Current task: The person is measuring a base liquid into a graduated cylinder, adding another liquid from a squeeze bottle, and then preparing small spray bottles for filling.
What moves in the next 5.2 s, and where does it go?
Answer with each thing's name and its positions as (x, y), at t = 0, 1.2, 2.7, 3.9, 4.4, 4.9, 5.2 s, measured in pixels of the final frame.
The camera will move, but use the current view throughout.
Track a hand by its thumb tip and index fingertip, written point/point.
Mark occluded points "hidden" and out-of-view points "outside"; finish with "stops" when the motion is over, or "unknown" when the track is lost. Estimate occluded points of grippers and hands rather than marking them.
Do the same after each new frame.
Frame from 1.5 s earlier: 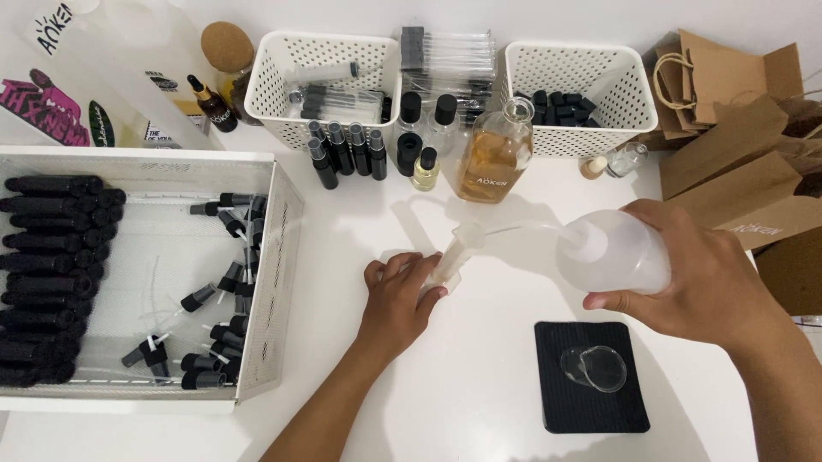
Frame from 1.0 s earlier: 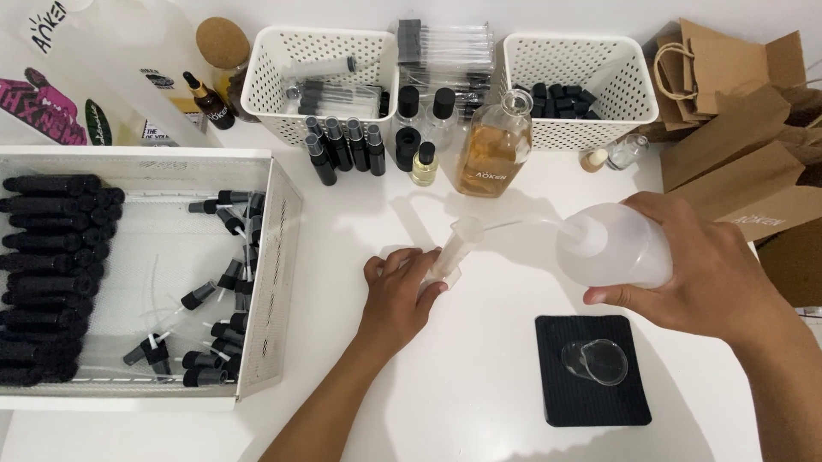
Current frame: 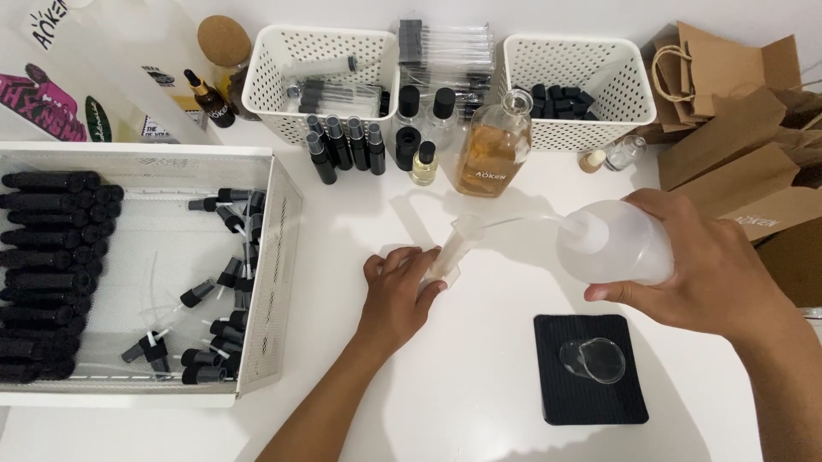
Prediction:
translucent plastic squeeze bottle: (615, 244) (614, 243) (579, 169) stops
small glass beaker: (593, 361) (593, 361) (593, 361) (588, 355) (470, 315) (403, 271) (393, 259)
left hand: (439, 284)/(437, 256) (439, 285)/(438, 255) (443, 283)/(439, 261) (442, 286)/(438, 253) (455, 370)/(437, 284) (420, 289)/(404, 253) (412, 269)/(378, 240)
right hand: (599, 304)/(637, 200) (596, 302)/(634, 198) (565, 193)/(619, 135) (571, 376)/(578, 331) (451, 343)/(484, 292) (496, 271)/(496, 230) (446, 260)/(460, 217)

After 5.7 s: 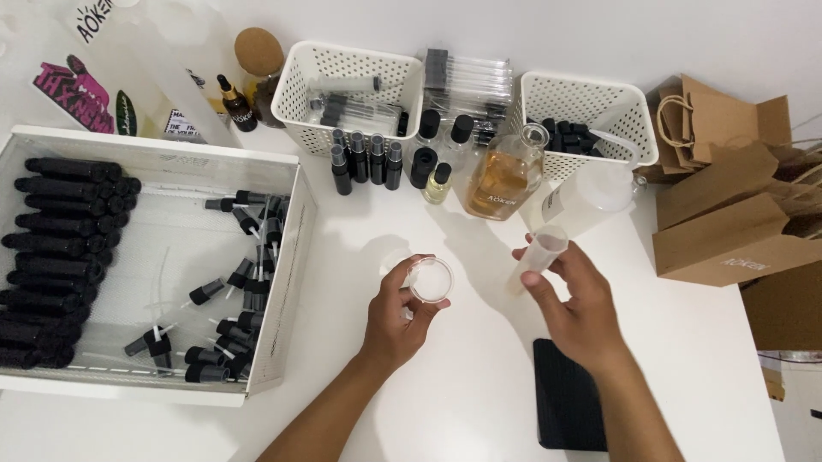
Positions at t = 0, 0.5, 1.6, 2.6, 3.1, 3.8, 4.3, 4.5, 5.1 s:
plastic graduated cylinder: (534, 262) (536, 286) (531, 283) (540, 276) (545, 275) (554, 272) (562, 269) (565, 268) (570, 268)
small glass beaker: (428, 281) (444, 291) stops
left hand: (439, 301)/(413, 263) (448, 313)/(432, 277) (453, 314)/(436, 276) (453, 315)/(436, 276) (454, 315)/(435, 276) (458, 318)/(442, 273) stops
right hand: (528, 272)/(532, 237) (527, 304)/(525, 261) (515, 298)/(501, 269) (522, 293)/(508, 265) (524, 290)/(508, 263) (535, 288)/(517, 261) (541, 286)/(525, 257) stops

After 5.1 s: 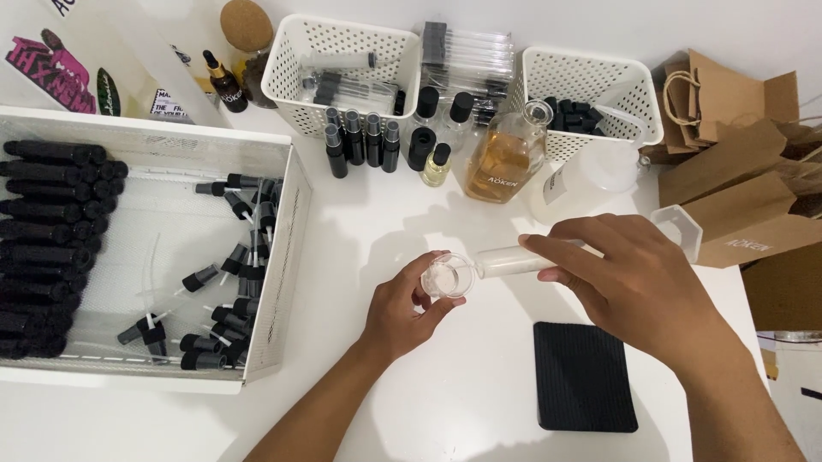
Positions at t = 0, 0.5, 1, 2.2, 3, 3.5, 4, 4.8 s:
plastic graduated cylinder: (574, 252) (562, 251) (555, 252) (508, 205) (481, 199) stops
small glass beaker: (446, 277) (444, 277) (444, 277) (435, 269) (457, 287) (494, 299) (490, 307) (492, 310)
left hand: (458, 303)/(442, 257) (459, 303)/(442, 257) (457, 302)/(442, 256) (452, 291)/(424, 249) (475, 312)/(444, 264) (451, 334)/(461, 290) (317, 381)/(321, 369) (35, 252)/(41, 218)
right hand: (546, 268)/(528, 242) (533, 273)/(515, 244) (533, 267)/(504, 249) (510, 213)/(517, 181) (474, 323)/(480, 259) (480, 324)/(493, 277) (476, 335)/(485, 282) (481, 340)/(485, 287)

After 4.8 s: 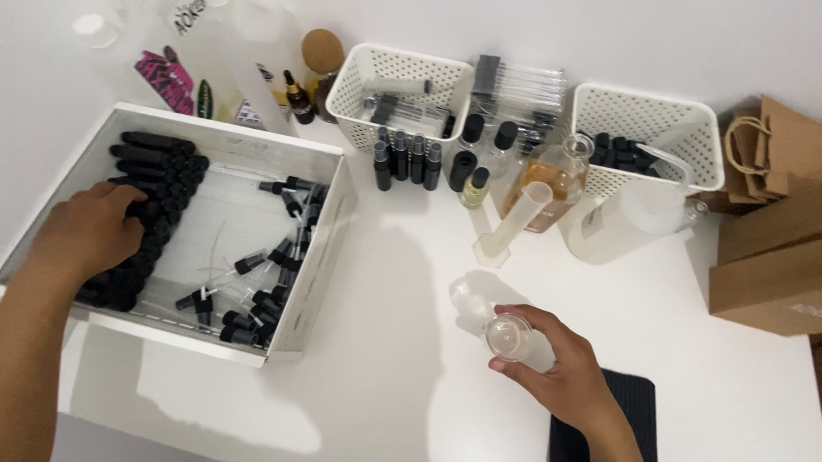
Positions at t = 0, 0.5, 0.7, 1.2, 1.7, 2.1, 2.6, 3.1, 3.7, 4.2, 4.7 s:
small glass beaker: (509, 336) (511, 336) (509, 337) (515, 337) (505, 347) (508, 346) (515, 341) (509, 344) (509, 343) (507, 346) (500, 351)
small black bottle: hidden hidden (141, 222) (143, 192) (373, 279) (387, 278) stops
black spray pump with dip tube: (250, 262) (250, 262) (250, 262) (250, 262) (250, 262) (250, 262) (251, 263) (252, 264) (236, 229) (207, 167) (340, 307)
left hand: (131, 223)/(140, 196) (154, 234)/(141, 215) (137, 242)/(141, 211) (143, 204)/(145, 166) (356, 287)/(367, 280) (380, 280)/(385, 274) (356, 238)/(354, 208) (263, 274)/(263, 257) (233, 243)/(239, 225) (210, 183)/(192, 150) (343, 340)/(353, 311)

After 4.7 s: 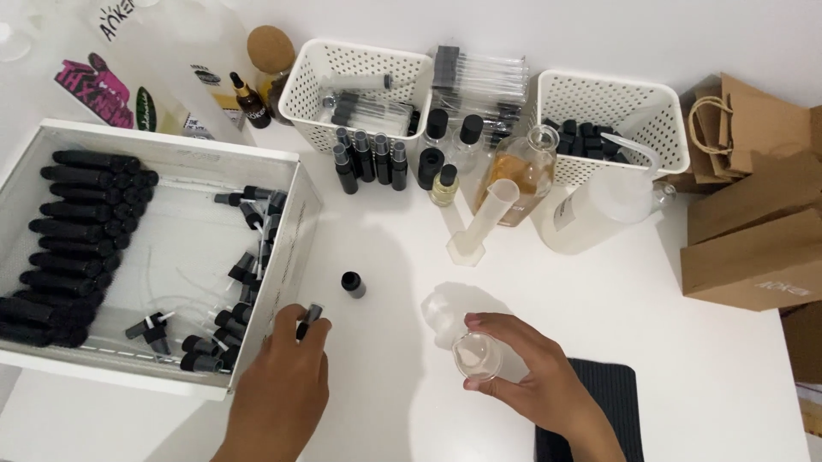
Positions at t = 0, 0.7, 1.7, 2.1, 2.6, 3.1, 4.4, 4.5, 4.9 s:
small glass beaker: (477, 355) (477, 326) (484, 332) (486, 324) (496, 305) (483, 289) stops
small black bottle: (353, 285) (353, 285) (355, 287) (385, 280) (418, 284) (417, 292) (429, 302) stops
black spray pump with dip tube: (308, 322) (320, 284) (315, 286) stops
left hand: (314, 357)/(323, 325) (312, 322)/(326, 278) (362, 299)/(359, 281) (395, 292)/(396, 269) (423, 301)/(413, 274) (420, 307)/(413, 280) (432, 315)/(432, 288) stops
right hand: (466, 385)/(469, 327) (464, 356)/(481, 301) (475, 365)/(487, 312) (476, 354)/(488, 305) (490, 336)/(499, 279) (478, 320)/(491, 264) (485, 323)/(488, 270) stops

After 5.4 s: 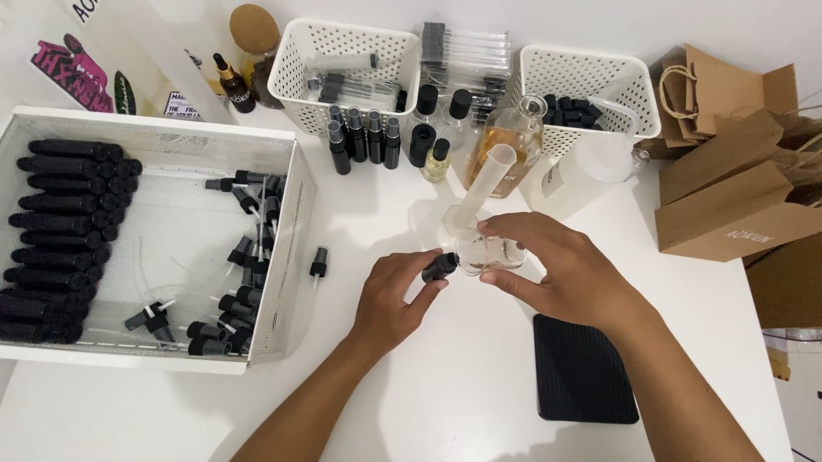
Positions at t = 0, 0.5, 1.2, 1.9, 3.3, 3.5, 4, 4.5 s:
right hand: (488, 275)/(484, 233) (485, 275)/(478, 233) (484, 276)/(476, 234) (483, 275)/(470, 233) (482, 274)/(466, 231) stops

